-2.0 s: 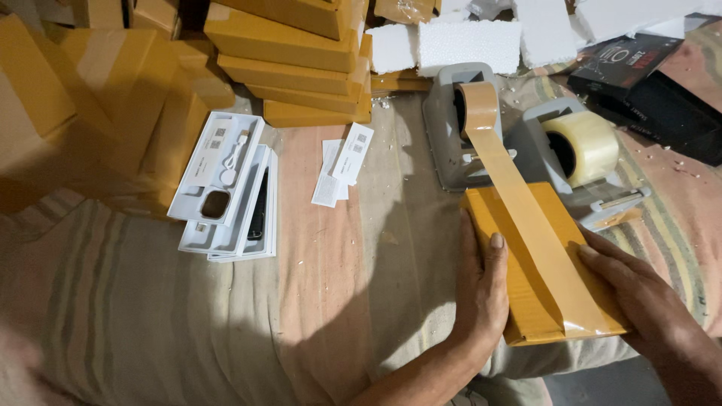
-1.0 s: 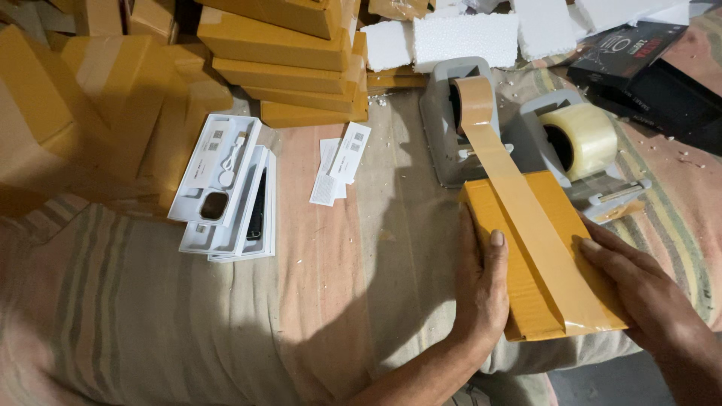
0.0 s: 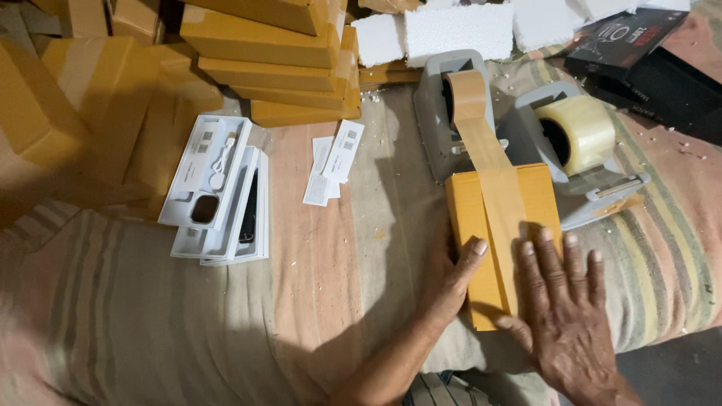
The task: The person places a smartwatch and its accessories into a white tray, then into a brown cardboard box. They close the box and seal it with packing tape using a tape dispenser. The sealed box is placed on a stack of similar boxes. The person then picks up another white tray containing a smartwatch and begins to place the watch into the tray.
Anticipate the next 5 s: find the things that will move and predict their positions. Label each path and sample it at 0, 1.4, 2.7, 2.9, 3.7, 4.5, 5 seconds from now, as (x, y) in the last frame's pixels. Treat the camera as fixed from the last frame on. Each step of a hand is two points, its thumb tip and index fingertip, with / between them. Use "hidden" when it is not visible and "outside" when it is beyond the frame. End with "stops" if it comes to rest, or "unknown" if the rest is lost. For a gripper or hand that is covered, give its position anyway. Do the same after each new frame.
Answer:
brown cardboard box: (507, 246) (503, 244) (532, 260) (531, 263) (515, 273) (497, 280) (539, 278)
left hand: (482, 244)/(467, 210) (478, 247)/(469, 217) (474, 158)/(477, 169) (492, 149)/(491, 154) (491, 161)/(487, 167) (503, 197)/(489, 203) (548, 277)/(548, 252)
right hand: (499, 314)/(533, 244) (469, 321)/(505, 234) (541, 253)/(533, 262) (540, 251)/(540, 264) (519, 265)/(518, 276) (511, 311)/(510, 263) (501, 308)/(549, 226)

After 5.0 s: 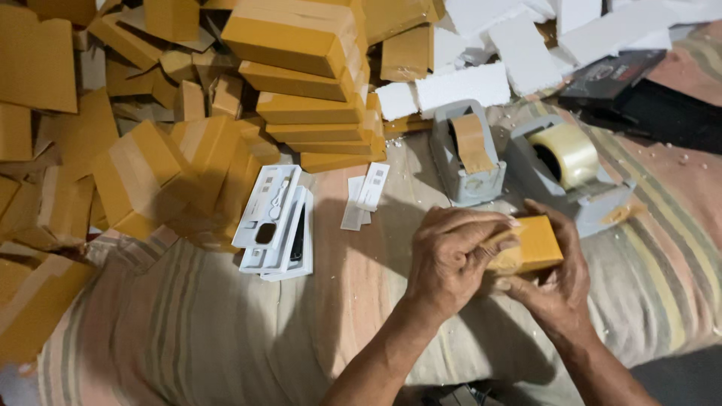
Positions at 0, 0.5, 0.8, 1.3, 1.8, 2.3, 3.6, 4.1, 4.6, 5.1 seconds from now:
brown cardboard box: (516, 250) (514, 272) (507, 284) (501, 296) (506, 308) (498, 301) (494, 305) (491, 301) (491, 298) (495, 266)
left hand: (510, 239)/(508, 221) (507, 255)/(508, 238) (509, 261)/(509, 252) (505, 266)/(505, 266) (496, 263)/(498, 270) (521, 352)/(498, 299) (483, 364)/(465, 297) (497, 292)/(477, 297) (500, 303)/(495, 280) (518, 307)/(499, 226)
right hand: (495, 283)/(529, 217) (510, 273)/(531, 247) (505, 285)/(536, 256) (527, 275)/(539, 262) (504, 300)/(544, 262) (575, 285)/(561, 269) (560, 294)/(558, 281) (552, 287)/(554, 275) (549, 282)/(550, 269) (547, 231)/(537, 220)

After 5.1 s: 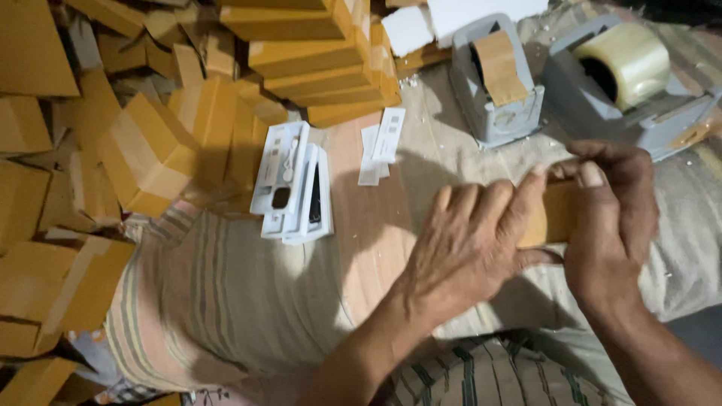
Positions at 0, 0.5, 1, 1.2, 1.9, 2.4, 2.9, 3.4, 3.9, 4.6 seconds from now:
brown cardboard box: (530, 217) (521, 192) (527, 229) (521, 235) (510, 239) (506, 235) (499, 243) (513, 197) (520, 231) (510, 242)
left hand: (559, 262)/(535, 170) (544, 231)/(505, 167) (484, 173)/(465, 143) (441, 193)/(446, 189) (439, 199)/(446, 200) (428, 199)/(433, 202) (418, 210)/(415, 206) (396, 192)/(429, 163) (374, 201)/(443, 183) (387, 254)/(416, 204)
right hand: (598, 169)/(585, 157) (616, 179)/(544, 170) (523, 150)/(522, 148) (439, 205)/(463, 158) (545, 200)/(564, 155) (667, 131)/(578, 129) (557, 190)/(548, 189) (596, 157)/(586, 136) (643, 161)/(556, 181) (613, 232)/(611, 206)

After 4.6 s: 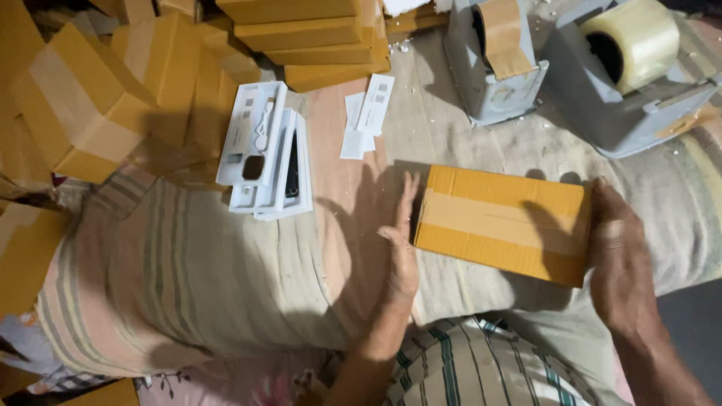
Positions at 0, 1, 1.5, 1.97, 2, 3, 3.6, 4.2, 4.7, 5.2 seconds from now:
brown cardboard box: (502, 224) (493, 204) (496, 206) (506, 211) (506, 211) (509, 222) stops
short strip of brown tape: hidden hidden hidden hidden hidden (508, 67) (519, 75) (516, 94) (514, 102) (521, 92)
left hand: (378, 234)/(408, 181) (372, 240)/(390, 191) (453, 237)/(415, 214) (471, 177)/(455, 152) (470, 179)/(455, 154) (495, 7)/(475, 46) (498, 46)/(494, 52) (490, 106)/(479, 103) (507, 84)/(503, 98) (478, 61)/(478, 99)
right hand: (612, 218)/(604, 192) (423, 190)/(444, 133) (546, 187)/(574, 187) (538, 247)/(560, 245) (540, 244)/(559, 239) (522, 52)/(551, 20) (533, 73)/(561, 47) (530, 102)/(549, 81) (523, 111)/(532, 111) (538, 102)/(539, 107)

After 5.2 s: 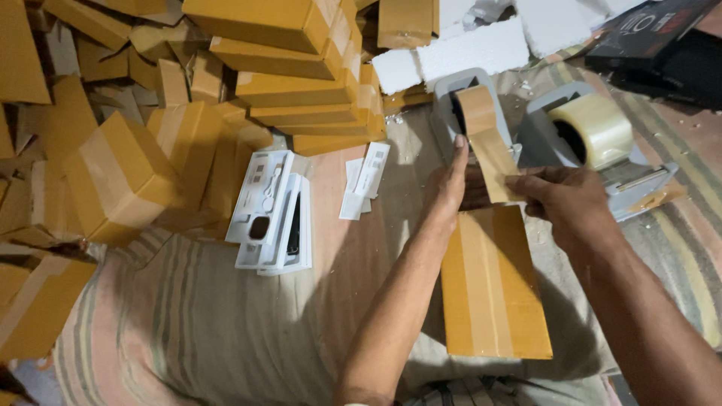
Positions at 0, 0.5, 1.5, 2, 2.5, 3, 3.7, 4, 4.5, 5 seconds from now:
brown cardboard box: (493, 282) (493, 282) (493, 282) (493, 282) (493, 282) (493, 282) (493, 282) (495, 289) (516, 286) (498, 273)
short strip of brown tape: (498, 169) (493, 187) (484, 229) (467, 244) (478, 217) (474, 216) (470, 217) (480, 221) (526, 243) (500, 250)
left hand: (459, 140)/(465, 168) (499, 166)/(492, 179) (466, 218)/(463, 205) (440, 251)/(438, 234) (452, 230)/(444, 213) (451, 229)/(442, 212) (445, 228)/(420, 222) (472, 236)/(446, 223) (510, 274)/(472, 229) (491, 271)/(473, 241)
right hand: (513, 179)/(515, 182) (506, 198)/(521, 191) (505, 236)/(507, 229) (496, 246)/(501, 214) (498, 215)/(517, 179) (492, 212)/(510, 176) (503, 221)/(535, 203) (485, 234)/(516, 219) (524, 256)/(563, 217) (506, 260)/(539, 242)

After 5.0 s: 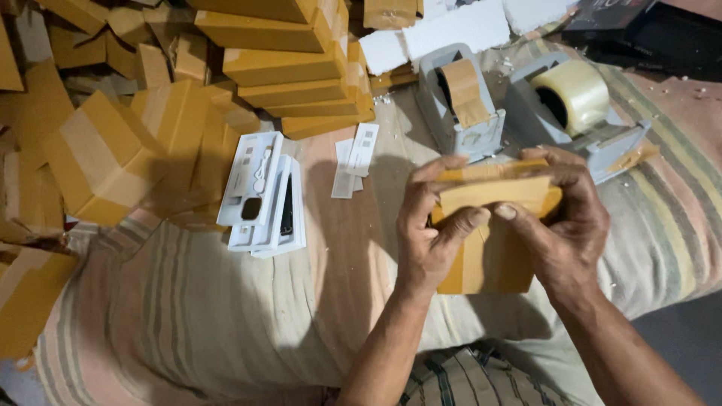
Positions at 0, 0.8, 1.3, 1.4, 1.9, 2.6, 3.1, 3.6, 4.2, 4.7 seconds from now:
brown cardboard box: (492, 226) (502, 219) (505, 246) (503, 252) (504, 268) (472, 266) (505, 267) (484, 242) (470, 260) (468, 237)
short strip of brown tape: (494, 196) (492, 211) (499, 254) hidden hidden hidden hidden hidden hidden hidden
left hand: (486, 212)/(468, 189) (473, 207)/(437, 195) (465, 234)/(463, 221) (456, 239)/(463, 226) (516, 282)/(457, 230) (442, 260)/(462, 240) (445, 255)/(458, 231) (553, 270)/(547, 213) (445, 213)/(422, 172) (391, 212)/(387, 209)
right hand: (500, 208)/(530, 189) (547, 196)/(568, 184) (525, 229)/(538, 210) (554, 233)/(552, 218) (579, 261)/(576, 238) (478, 263)/(488, 234) (563, 234)/(542, 222) (561, 262)/(539, 220) (506, 207)/(504, 215) (398, 221)/(408, 182)

